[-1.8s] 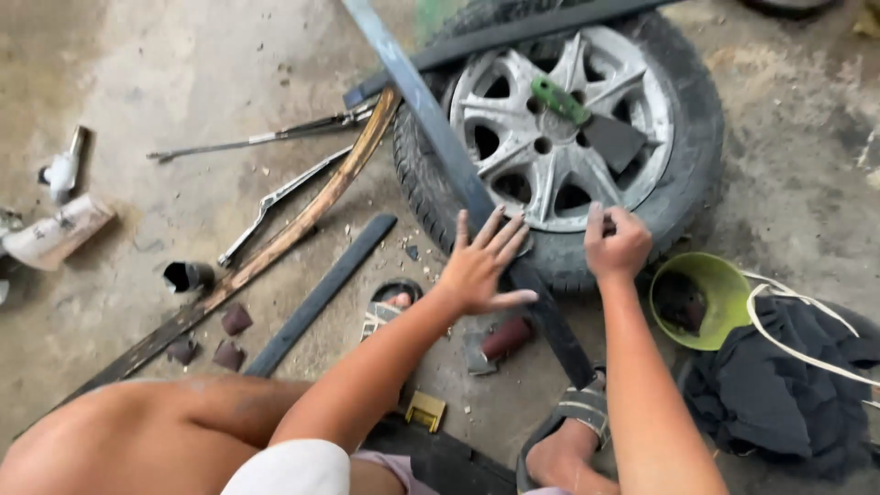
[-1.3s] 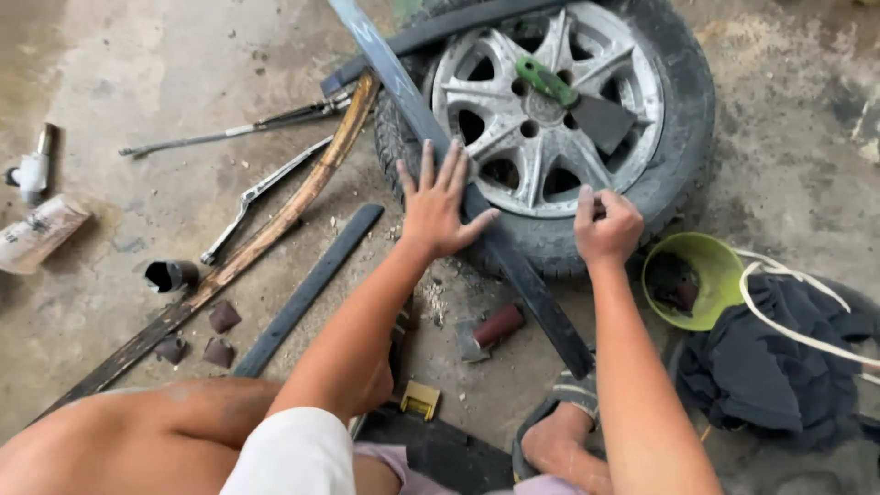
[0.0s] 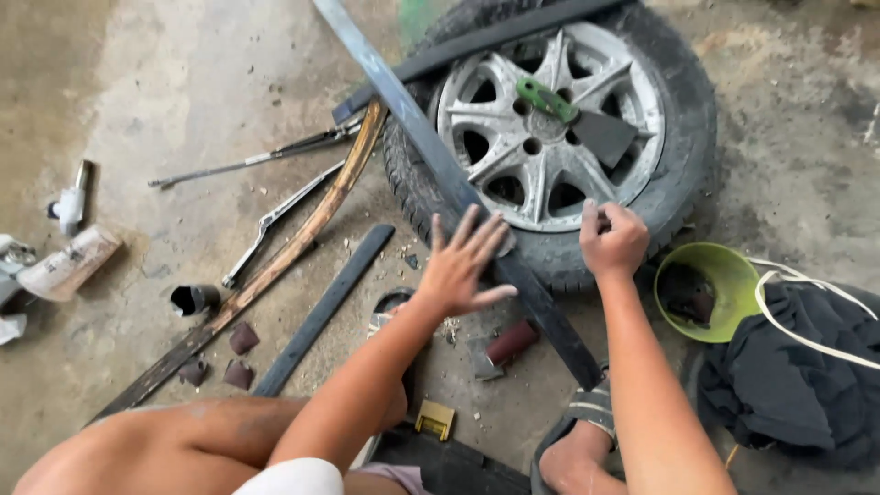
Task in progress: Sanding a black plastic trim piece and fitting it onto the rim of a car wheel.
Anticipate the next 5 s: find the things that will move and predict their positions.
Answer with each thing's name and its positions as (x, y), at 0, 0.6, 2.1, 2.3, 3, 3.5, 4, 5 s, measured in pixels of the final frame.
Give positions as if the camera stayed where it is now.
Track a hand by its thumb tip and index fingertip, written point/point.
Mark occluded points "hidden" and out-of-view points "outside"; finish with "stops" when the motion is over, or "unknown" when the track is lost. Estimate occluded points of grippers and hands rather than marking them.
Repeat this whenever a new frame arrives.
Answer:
small grey piece of sandpaper: (500, 241) (479, 207) hidden hidden (484, 213) (507, 226) (487, 204) (482, 207)
left hand: (517, 294)/(507, 224) (511, 259)/(484, 194) (523, 309)/(537, 243) (520, 279)/(502, 210) (512, 261)/(488, 194) (525, 283)/(515, 216) (499, 277)/(497, 207) (519, 272)/(505, 206)

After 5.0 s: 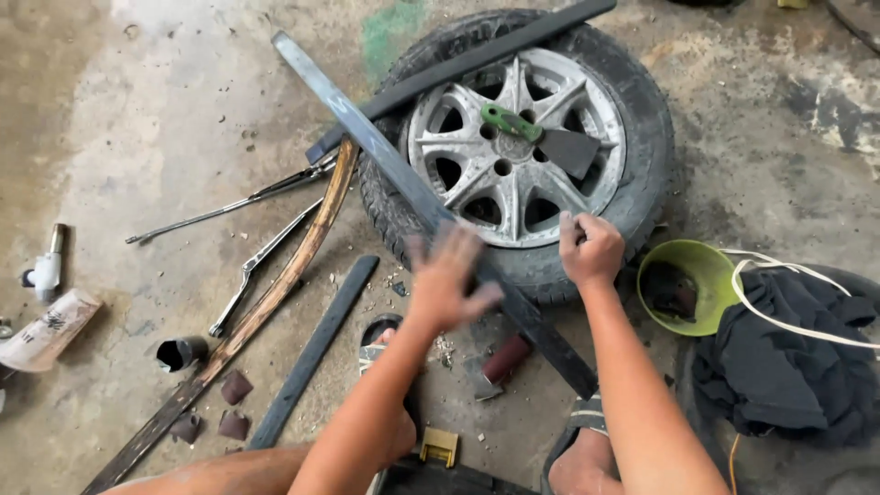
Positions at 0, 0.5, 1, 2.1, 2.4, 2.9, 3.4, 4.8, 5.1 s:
small grey piece of sandpaper: (461, 235) hidden hidden (478, 247) (476, 245) (472, 242) (468, 238) hidden hidden
left hand: (504, 295)/(483, 231) (528, 356)/(523, 281) (514, 311)/(489, 238) (520, 312)/(492, 245) (482, 252)/(448, 204) (498, 276)/(461, 210) (509, 302)/(483, 234) (568, 383)/(556, 315) (487, 255)/(448, 203)

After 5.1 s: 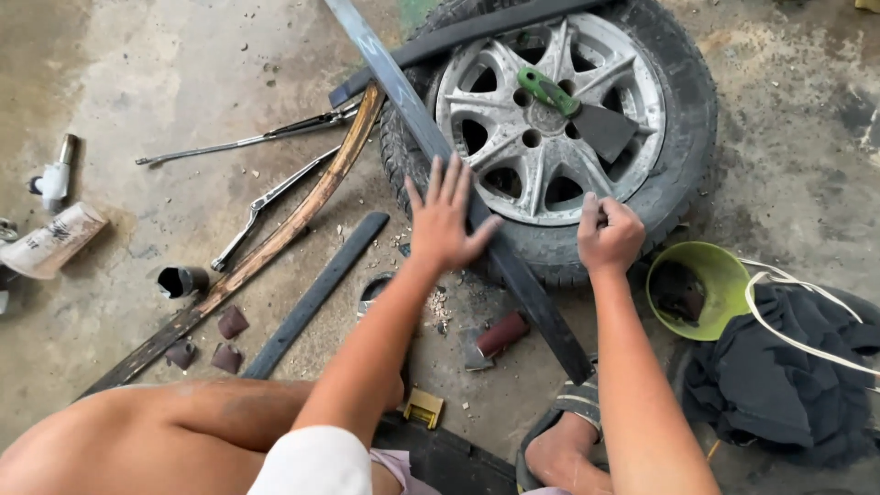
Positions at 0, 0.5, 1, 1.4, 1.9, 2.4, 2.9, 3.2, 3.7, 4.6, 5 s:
left hand: (503, 223)/(471, 164) (485, 229)/(457, 174) (505, 234)/(468, 181) (507, 228)/(469, 182) (520, 234)/(475, 186) (529, 241)/(482, 192) (542, 264)/(498, 206) (500, 209)/(465, 172) (499, 213)/(469, 184) (512, 239)/(487, 188) (527, 276)/(502, 219)

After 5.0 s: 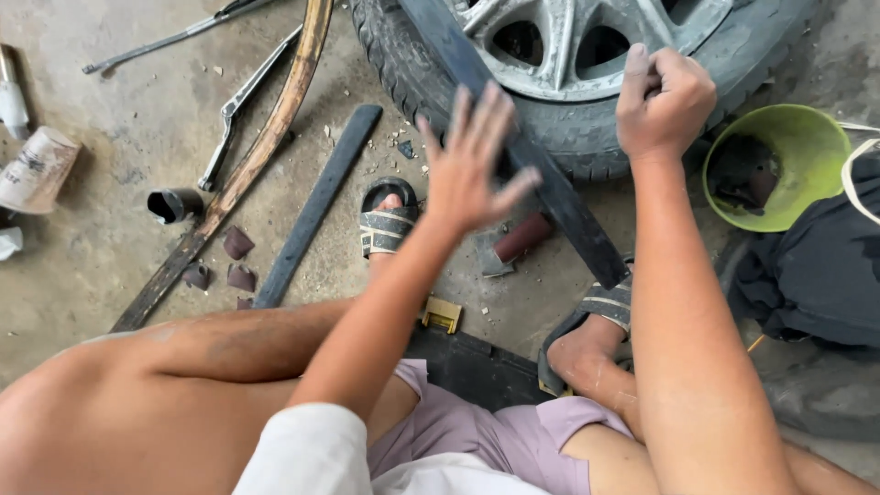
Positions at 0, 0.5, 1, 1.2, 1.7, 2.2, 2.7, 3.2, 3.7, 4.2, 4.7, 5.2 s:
left hand: (542, 171)/(509, 97) (502, 115)/(456, 49) (516, 108)/(462, 45) (559, 152)/(503, 79) (541, 107)/(473, 48) (557, 139)/(492, 75) (570, 173)/(510, 105) (550, 113)/(485, 51) (513, 63)/outside (484, 44)/outside (505, 63)/(442, 9) (593, 173)/(554, 100)

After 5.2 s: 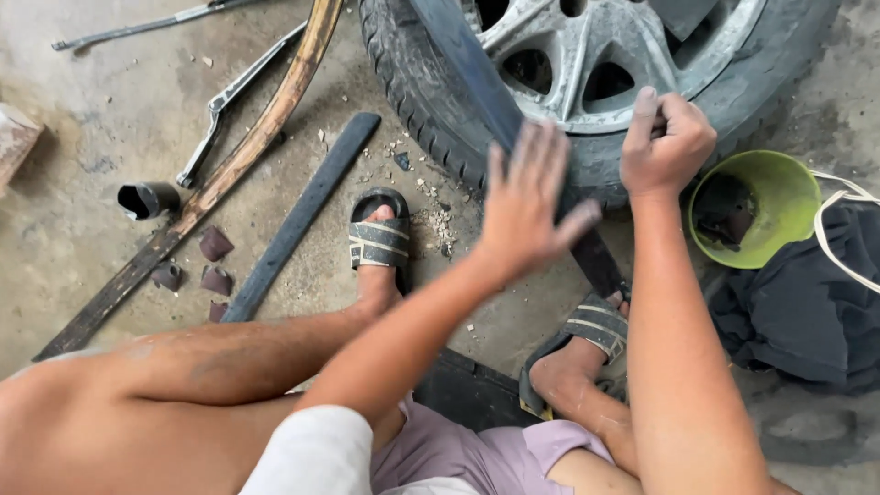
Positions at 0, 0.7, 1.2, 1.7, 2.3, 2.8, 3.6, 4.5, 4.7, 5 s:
left hand: (599, 207)/(566, 133) (558, 146)/(518, 79) (616, 277)/(586, 191) (553, 118)/(496, 36) (495, 39)/outside (496, 70)/outside (554, 180)/(541, 75) (475, 65)/outside (544, 230)/(552, 130) (487, 97)/(453, 4)

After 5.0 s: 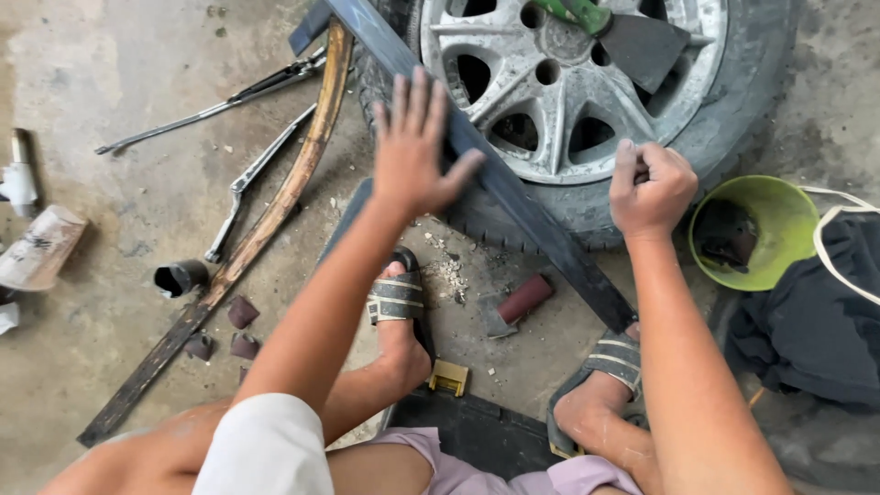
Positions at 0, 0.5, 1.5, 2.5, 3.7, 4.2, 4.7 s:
left hand: (483, 157)/(443, 83) (524, 242)/(520, 157) (532, 287)/(545, 203) (511, 201)/(497, 135) (511, 191)/(500, 123) (531, 218)/(529, 146) (551, 260)/(549, 180)

